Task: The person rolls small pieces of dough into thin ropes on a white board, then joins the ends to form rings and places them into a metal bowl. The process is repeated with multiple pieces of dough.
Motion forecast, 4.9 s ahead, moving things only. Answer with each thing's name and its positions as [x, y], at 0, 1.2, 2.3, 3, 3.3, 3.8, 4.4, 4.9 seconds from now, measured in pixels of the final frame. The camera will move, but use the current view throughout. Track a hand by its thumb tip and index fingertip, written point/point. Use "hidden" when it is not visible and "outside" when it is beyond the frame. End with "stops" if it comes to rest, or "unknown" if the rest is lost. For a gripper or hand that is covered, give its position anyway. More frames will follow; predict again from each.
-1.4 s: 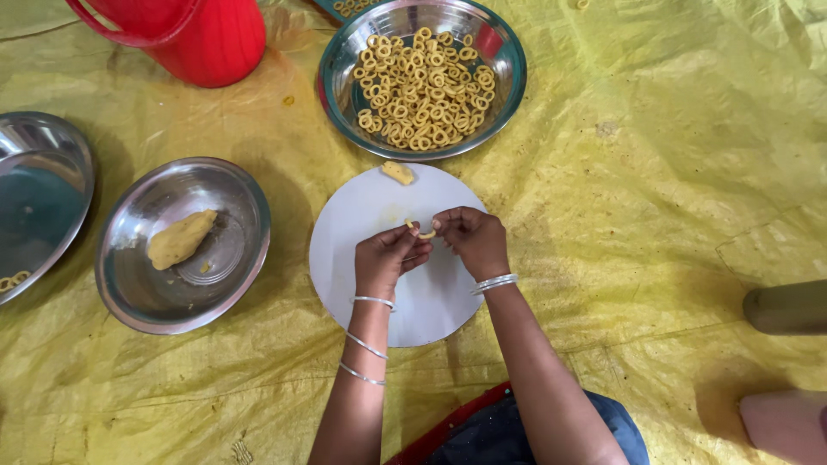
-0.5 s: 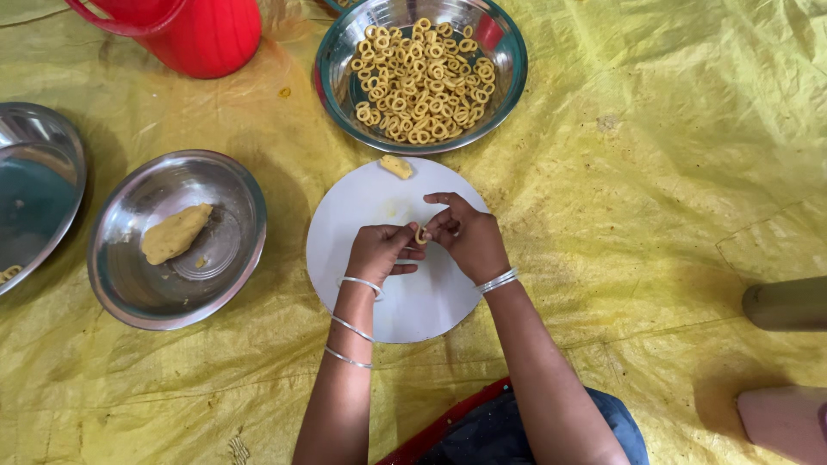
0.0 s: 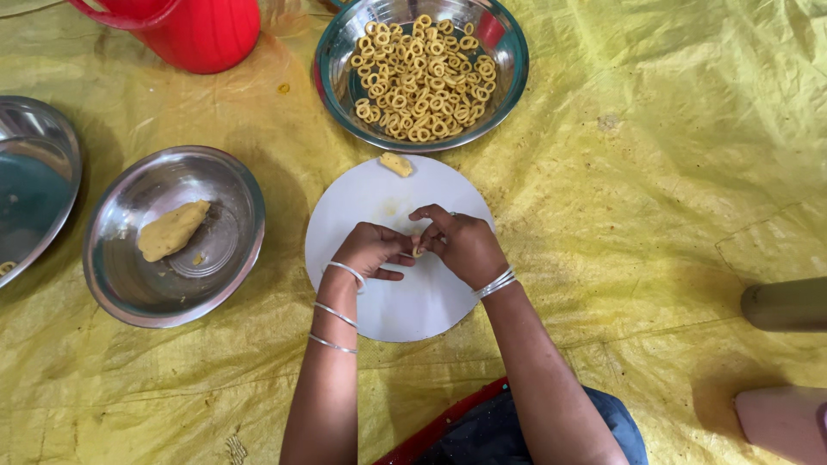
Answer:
small yellow dough ring: hidden hidden hidden [415, 226] [419, 232] [416, 241] [414, 263] [409, 267]
left hand: [414, 239]/[412, 249] [406, 244]/[405, 253] [411, 245]/[416, 249] [406, 225]/[409, 223] [410, 230]/[413, 230] [408, 234]/[407, 227] [411, 260]/[406, 232] [405, 253]/[410, 242]
right hand: [421, 245]/[417, 218] [440, 220]/[437, 212] [438, 227]/[432, 215] [429, 228]/[426, 219] [426, 226]/[425, 218] [418, 237]/[420, 229] [414, 254]/[414, 250] [435, 239]/[430, 242]

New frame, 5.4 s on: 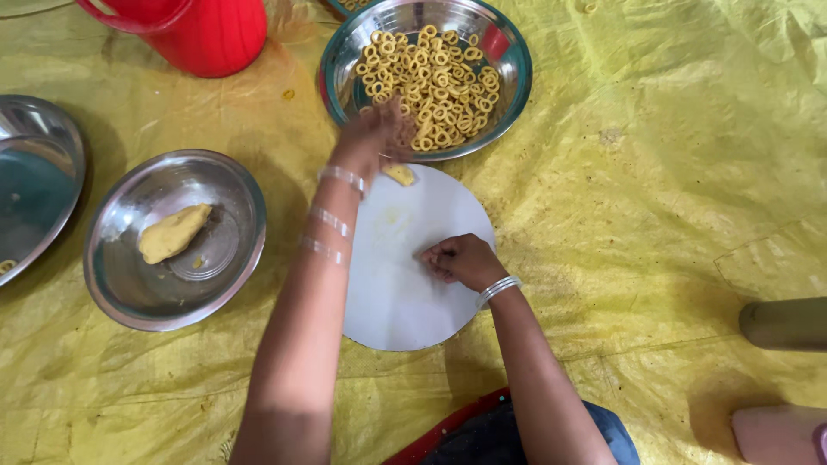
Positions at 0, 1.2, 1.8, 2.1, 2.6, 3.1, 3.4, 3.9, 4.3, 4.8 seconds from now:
small piece of yellow dough: [398, 173] [382, 206] [364, 206] [372, 218] [386, 238] [382, 249] [379, 255] [375, 267] [372, 211] [389, 251]
left hand: [399, 124]/[400, 111] [375, 213]/[374, 199] [360, 220]/[353, 191] [350, 225]/[350, 223] [394, 237]/[354, 198] [409, 279]/[378, 234] [407, 235]/[375, 196] [432, 268]/[394, 227] [433, 167]/[391, 124] [448, 252]/[415, 205]
right hand: [434, 257]/[428, 259] [451, 228]/[439, 219] [448, 226]/[439, 220] [447, 227]/[439, 221] [447, 234]/[438, 224] [454, 227]/[456, 202] [470, 212]/[470, 211] [492, 213]/[488, 217] [485, 218]/[490, 214] [485, 219]/[489, 212]

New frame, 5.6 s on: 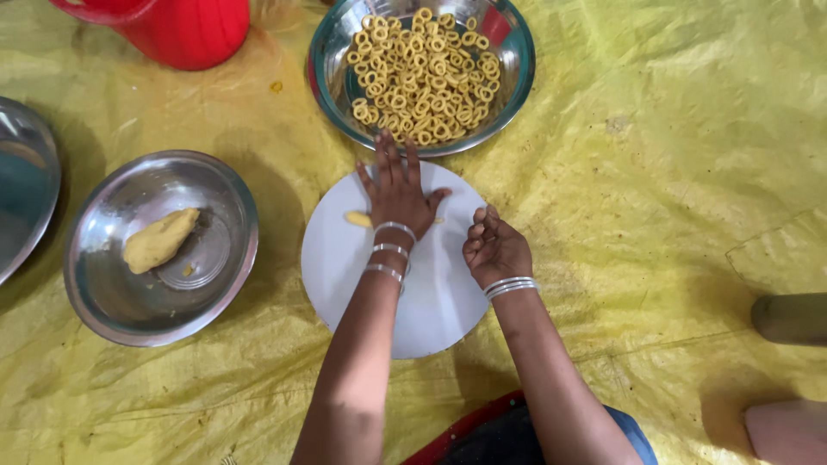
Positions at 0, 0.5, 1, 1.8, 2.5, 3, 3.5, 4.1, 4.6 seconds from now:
small piece of yellow dough: [392, 221] [397, 259] [394, 256] [410, 277] [405, 258] [399, 213] [404, 281] [394, 221] [394, 232]
left hand: [450, 192]/[403, 142] [451, 250]/[421, 202] [436, 238]/[400, 184] [440, 311]/[400, 258] [421, 281]/[373, 235] [402, 179]/[365, 137] [420, 320]/[384, 264] [401, 202]/[364, 162] [405, 217]/[367, 176]

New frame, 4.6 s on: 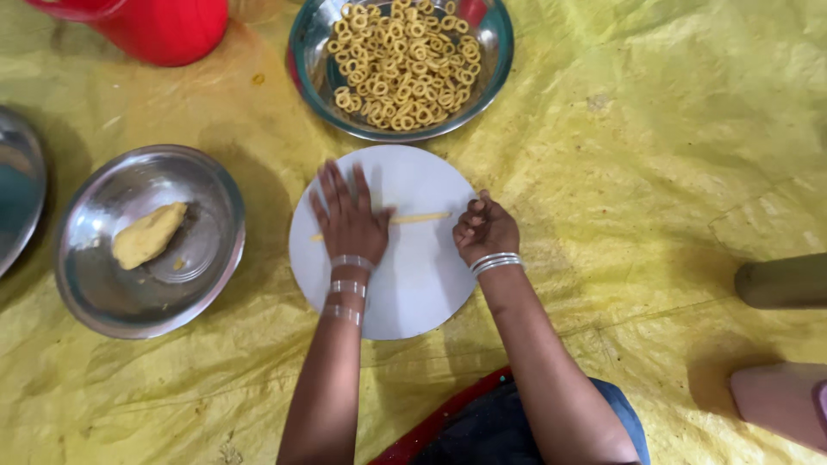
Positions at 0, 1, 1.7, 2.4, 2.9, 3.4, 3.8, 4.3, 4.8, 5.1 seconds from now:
small piece of yellow dough: [381, 223] [374, 226] [385, 229] [383, 227] [386, 231] [393, 267] [388, 237] [390, 241] [388, 239] [352, 249]
left hand: [391, 208]/[351, 168] [458, 185]/[417, 136] [479, 196]/[452, 143] [436, 182]/[389, 136] [447, 197]/[405, 149] [414, 266]/[368, 219] [383, 196]/[343, 163] [342, 253]/[338, 239] [340, 250]/[344, 246] [304, 255]/[309, 252]
right hand: [486, 202]/[484, 196] [528, 204]/[523, 204] [525, 199]/[525, 201] [529, 213]/[513, 208] [523, 211]/[507, 207] [522, 209]/[506, 204] [520, 210]/[504, 205] [503, 202]/[502, 200] stops

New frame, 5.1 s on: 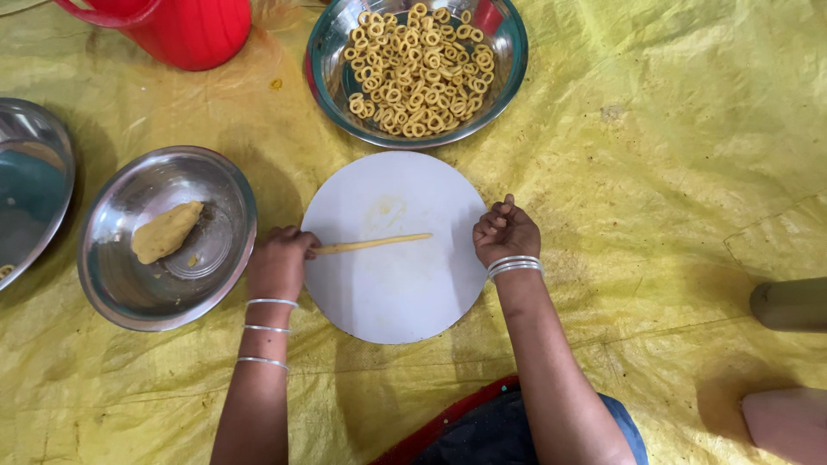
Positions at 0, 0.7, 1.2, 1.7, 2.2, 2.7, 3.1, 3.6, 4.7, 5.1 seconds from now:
small piece of yellow dough: [357, 245] [351, 244] [356, 233] [354, 227] [359, 243] [360, 228] [364, 236] [368, 241] [365, 238] [366, 245]
left hand: [310, 250]/[315, 247] [459, 218]/[423, 168] [465, 202]/[433, 152] [459, 179]/[422, 133] [411, 238]/[375, 190] [412, 207]/[372, 164] [422, 228]/[387, 182] [411, 214]/[375, 175] [462, 209]/[421, 165] [468, 209]/[429, 159]

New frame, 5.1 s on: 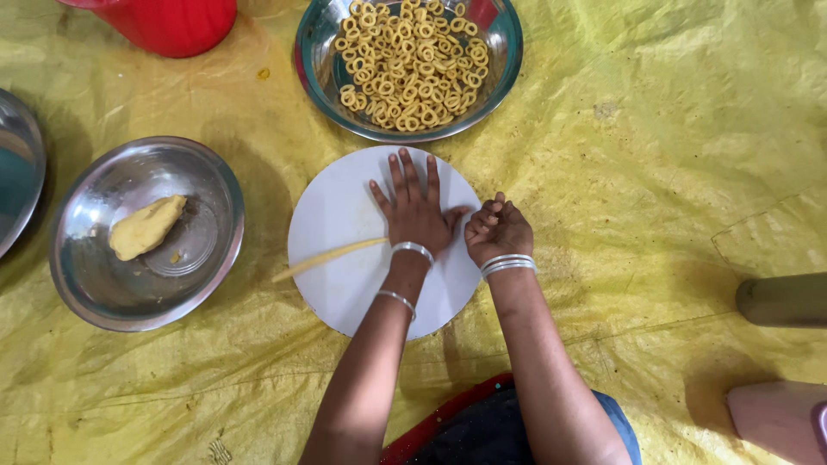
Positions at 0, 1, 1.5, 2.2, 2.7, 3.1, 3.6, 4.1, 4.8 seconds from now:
small piece of yellow dough: [362, 244] [369, 266] [371, 266] [372, 240] [374, 240] [373, 254] [370, 223] [371, 248] [370, 248]
left hand: [466, 209]/[426, 158] [400, 229]/[354, 185] [408, 230]/[364, 181] [412, 193]/[373, 145] [395, 216]/[349, 174] [397, 245]/[353, 202] [391, 182]/[343, 142] [397, 229]/[361, 185] [381, 271]/[347, 225]

